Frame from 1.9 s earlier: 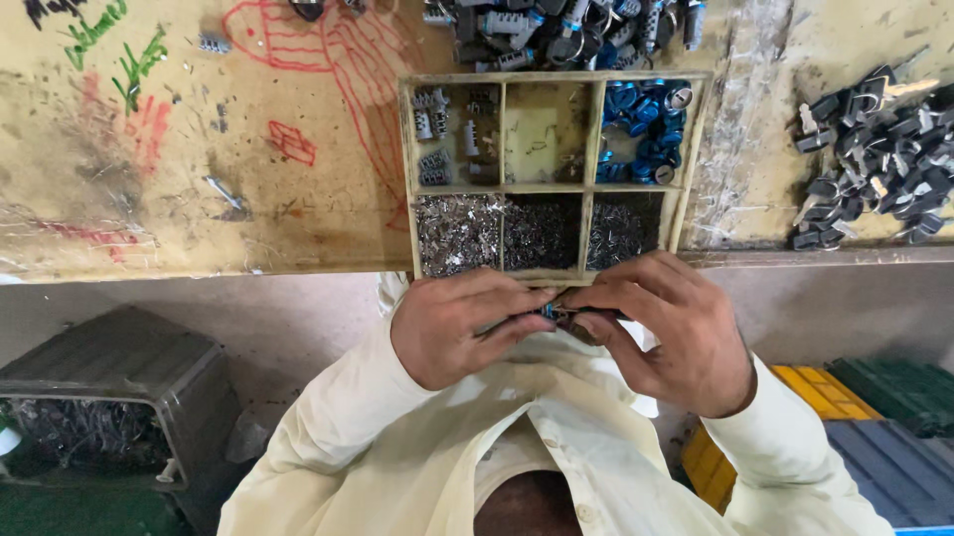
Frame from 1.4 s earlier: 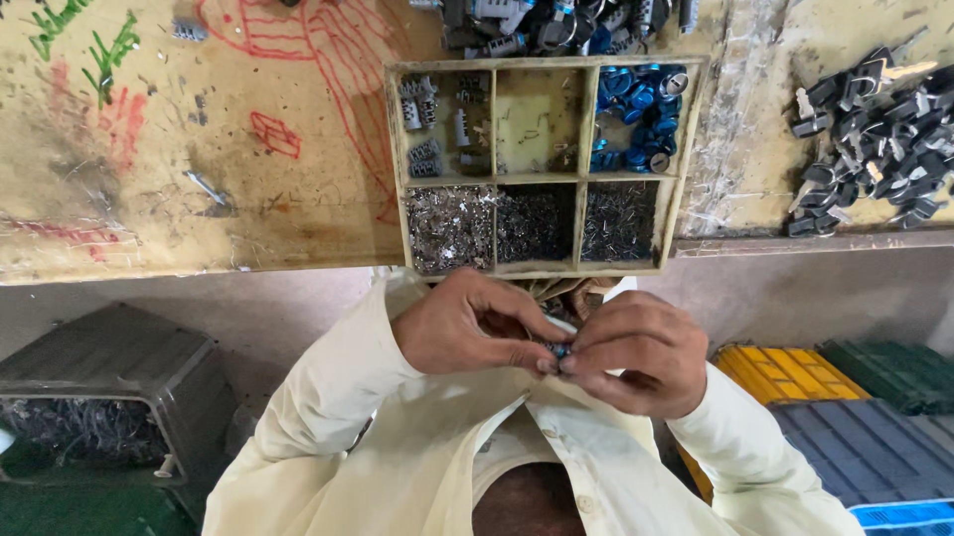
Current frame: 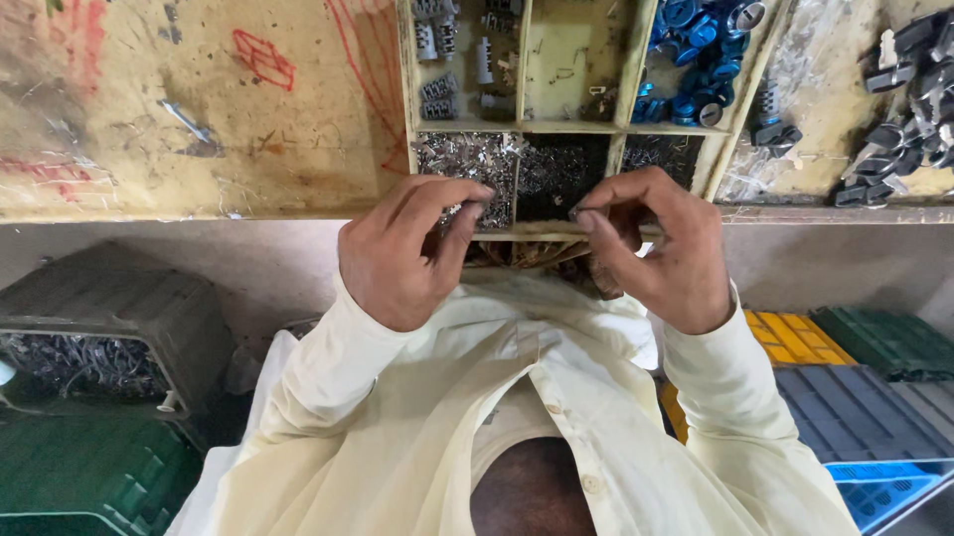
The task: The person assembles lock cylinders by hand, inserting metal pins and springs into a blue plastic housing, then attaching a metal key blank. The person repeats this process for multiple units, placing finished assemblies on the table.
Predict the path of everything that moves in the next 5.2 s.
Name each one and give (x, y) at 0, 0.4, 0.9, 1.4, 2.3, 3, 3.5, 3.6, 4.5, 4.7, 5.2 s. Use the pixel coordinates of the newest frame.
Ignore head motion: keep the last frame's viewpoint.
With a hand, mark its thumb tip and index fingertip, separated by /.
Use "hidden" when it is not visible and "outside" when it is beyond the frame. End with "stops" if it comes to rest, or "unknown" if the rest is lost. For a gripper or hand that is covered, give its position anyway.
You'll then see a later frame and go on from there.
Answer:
grey slotted lock cylinder: (484, 60) (484, 60) (484, 60) (484, 60) (484, 60) (484, 60) (484, 60) (484, 60) (484, 60) (484, 60) (464, 79)
left hand: (478, 204)/(480, 190) (540, 267)/(542, 229) (493, 226)/(498, 208) (508, 225)/(514, 202) (564, 243)/(578, 224) (560, 255)/(567, 235) (563, 264)/(571, 251) (571, 264)/(581, 251) (570, 270)/(575, 252) (513, 285)/(523, 267) (429, 229)/(431, 214)
right hand: (590, 220)/(601, 206) (568, 261)/(577, 240) (560, 202)/(563, 186) (570, 196)/(574, 180) (596, 248)/(606, 238) (592, 256)/(611, 245) (659, 200)/(671, 192) (662, 223)/(675, 215) (590, 270)/(598, 265) (548, 278)/(546, 266) (440, 122)/(453, 73)

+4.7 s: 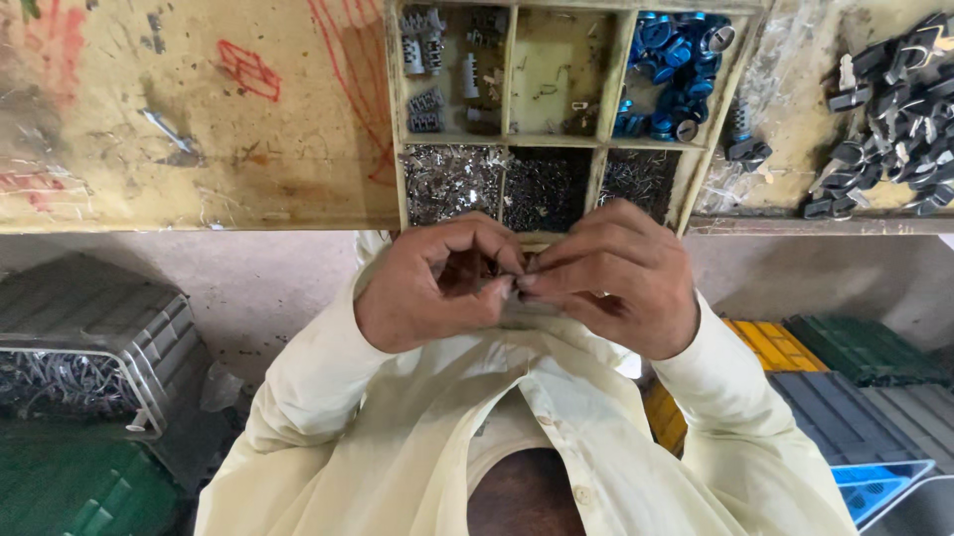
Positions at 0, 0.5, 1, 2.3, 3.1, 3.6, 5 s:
grey slotted lock cylinder: (470, 74) (453, 91) (522, 236) (554, 263) (559, 261) (569, 262) (578, 281)
blue lock cap: hidden hidden hidden hidden hidden (604, 243) (601, 286)
left hand: (502, 294)/(511, 276) (417, 238)/(419, 223) (470, 253)/(467, 238) (546, 285)/(544, 247) (545, 285)/(569, 243) (561, 272)/(596, 243) (586, 304)/(604, 266)
right hand: (536, 287)/(534, 276) (429, 134)/(442, 86) (528, 232)/(538, 212) (563, 260)/(582, 228) (670, 122)/(679, 103) (593, 247)/(628, 229) (733, 198)/(739, 172)

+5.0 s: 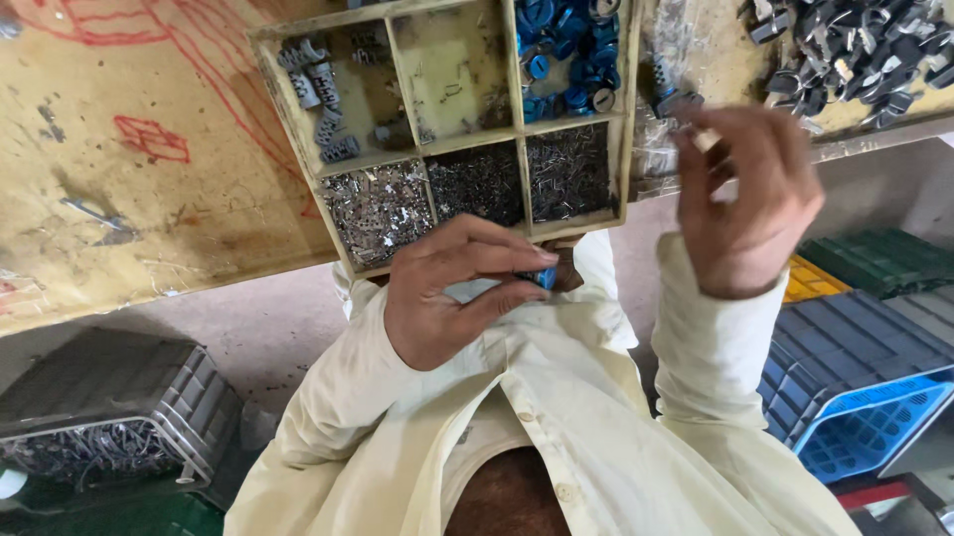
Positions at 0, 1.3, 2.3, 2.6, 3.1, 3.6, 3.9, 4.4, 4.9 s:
pair of black-headed keys: (680, 106) (475, 279) hidden hidden hidden hidden hidden hidden hidden
grey slotted lock cylinder: (528, 274) (478, 304) hidden hidden hidden hidden hidden hidden hidden
left hand: (535, 297)/(542, 257) (466, 306)/(484, 296) (399, 280)/(375, 262) (431, 261)/(425, 242) (489, 267)/(500, 245) (486, 271)/(491, 246) (496, 274)/(503, 256) (517, 253)/(534, 241) (512, 255)/(523, 242)
right hand: (677, 155)/(673, 128) (495, 312)/(490, 295) (487, 234)/(486, 215) (491, 241)/(485, 217) (536, 260)/(537, 247) (526, 262)/(539, 250) (560, 195)/(567, 187) (558, 254)/(578, 242) (540, 248)/(564, 239)

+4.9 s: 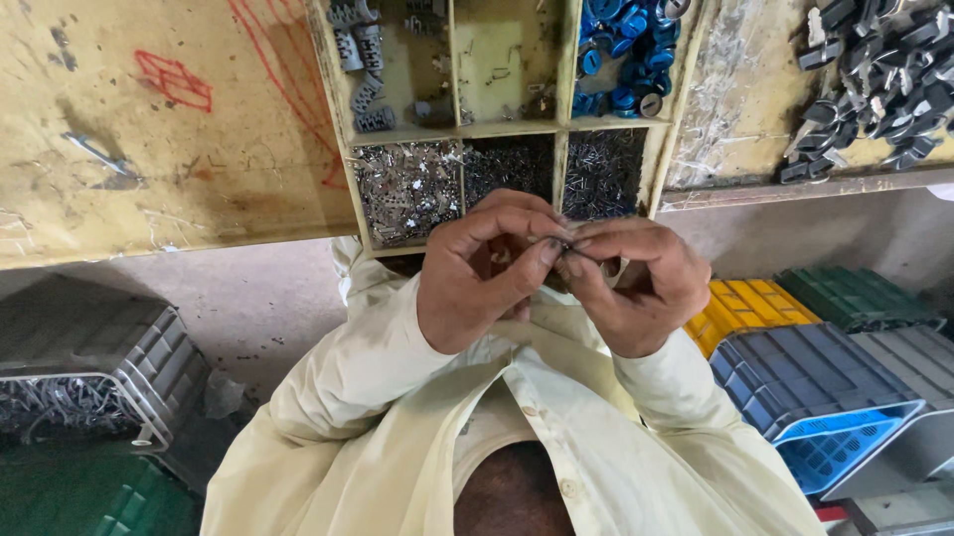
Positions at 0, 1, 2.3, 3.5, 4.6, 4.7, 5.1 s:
grey slotted lock cylinder: hidden (445, 130) (540, 297) (510, 236) (517, 276) (527, 280) (528, 276)
blue lock cap: hidden hidden hidden (541, 245) (526, 279) (537, 285) (544, 278)
pair of black-headed keys: hidden hidden hidden hidden (775, 170) (694, 266) (599, 243)
left hand: (545, 255)/(555, 243) (409, 251)/(403, 234) (513, 317)/(542, 258) (508, 264)/(528, 229) (516, 295)/(526, 260) (523, 301)/(543, 268) (530, 298)/(545, 264)
right hand: (568, 251)/(596, 245) (459, 174)/(429, 152) (519, 310)/(552, 318) (551, 252)/(568, 233) (787, 168)/(783, 152) (724, 235)/(699, 231) (609, 253)/(631, 238)

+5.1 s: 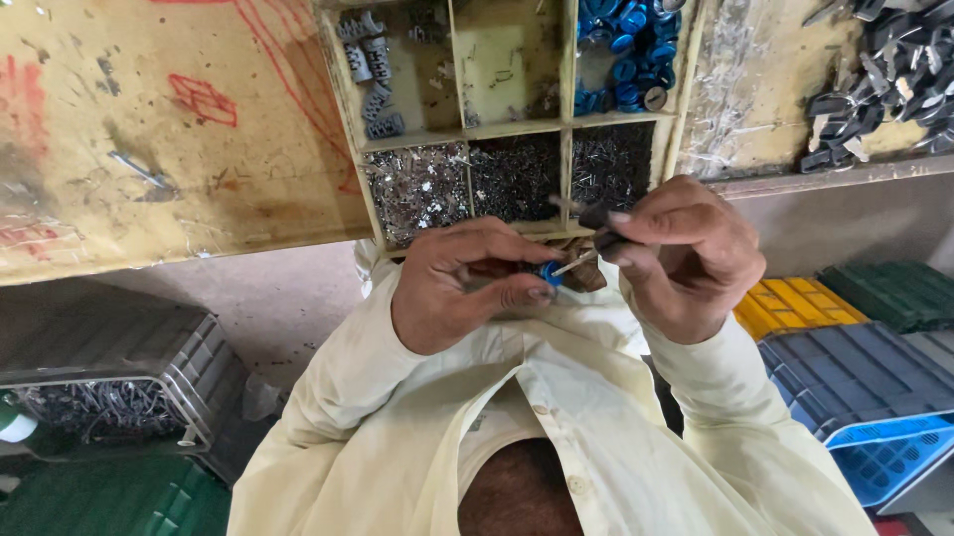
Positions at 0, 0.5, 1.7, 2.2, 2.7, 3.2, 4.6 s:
grey slotted lock cylinder: (535, 271) (528, 298) (748, 55) stops
blue lock cap: (552, 272) (546, 298) (737, 70) stops
pair of black-headed keys: (599, 234) (557, 287) (733, 99) stops
left hand: (535, 293)/(550, 258) (518, 323)/(514, 281) (468, 253)/(459, 235) (528, 253)/(539, 232) (523, 254)/(533, 235) (515, 248)/(503, 221) (537, 246)/(552, 232)
right hand: (613, 244)/(636, 228) (570, 313)/(572, 289) (540, 230)/(550, 216) (574, 246)/(570, 239) (567, 246)/(560, 239) (545, 236)/(557, 220) (563, 242)/(586, 235)

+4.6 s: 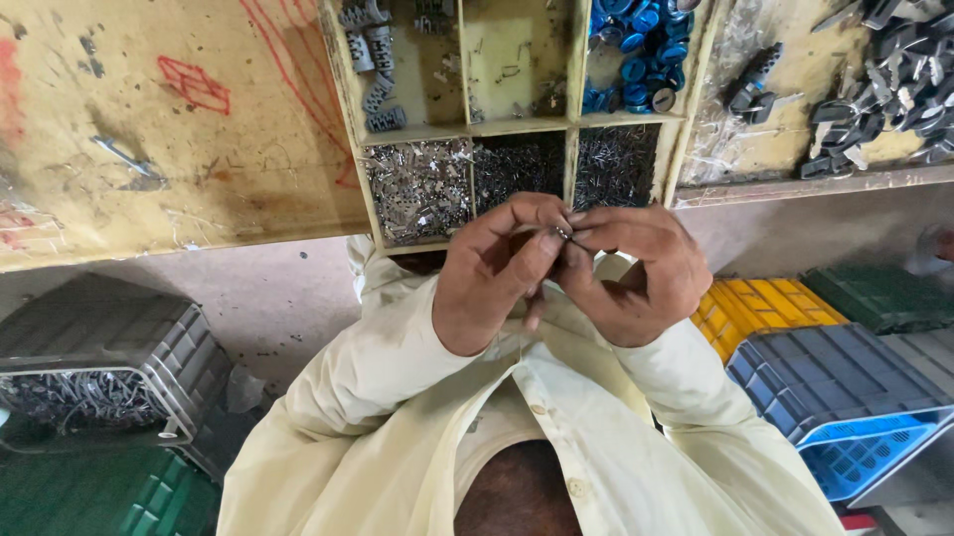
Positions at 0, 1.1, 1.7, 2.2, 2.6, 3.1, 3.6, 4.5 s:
grey slotted lock cylinder: hidden hidden (519, 243) (501, 242) (549, 271) (520, 245) (561, 242) (565, 308)
blue lock cap: hidden hidden hidden hidden hidden hidden (579, 222) (584, 315)
left hand: (544, 244)/(558, 230) (357, 243)/(351, 228) (477, 261)/(470, 245) (494, 264)/(463, 241) (533, 284)/(534, 255) (508, 286)/(519, 250) (545, 270)/(567, 216) (560, 342)/(580, 298)
right hand: (568, 241)/(594, 235) (358, 87)/(334, 81) (527, 256)/(546, 223) (521, 241)/(517, 225) (528, 268)/(560, 256) (609, 69)/(611, 48) (587, 234)/(608, 197) (616, 286)/(632, 267)

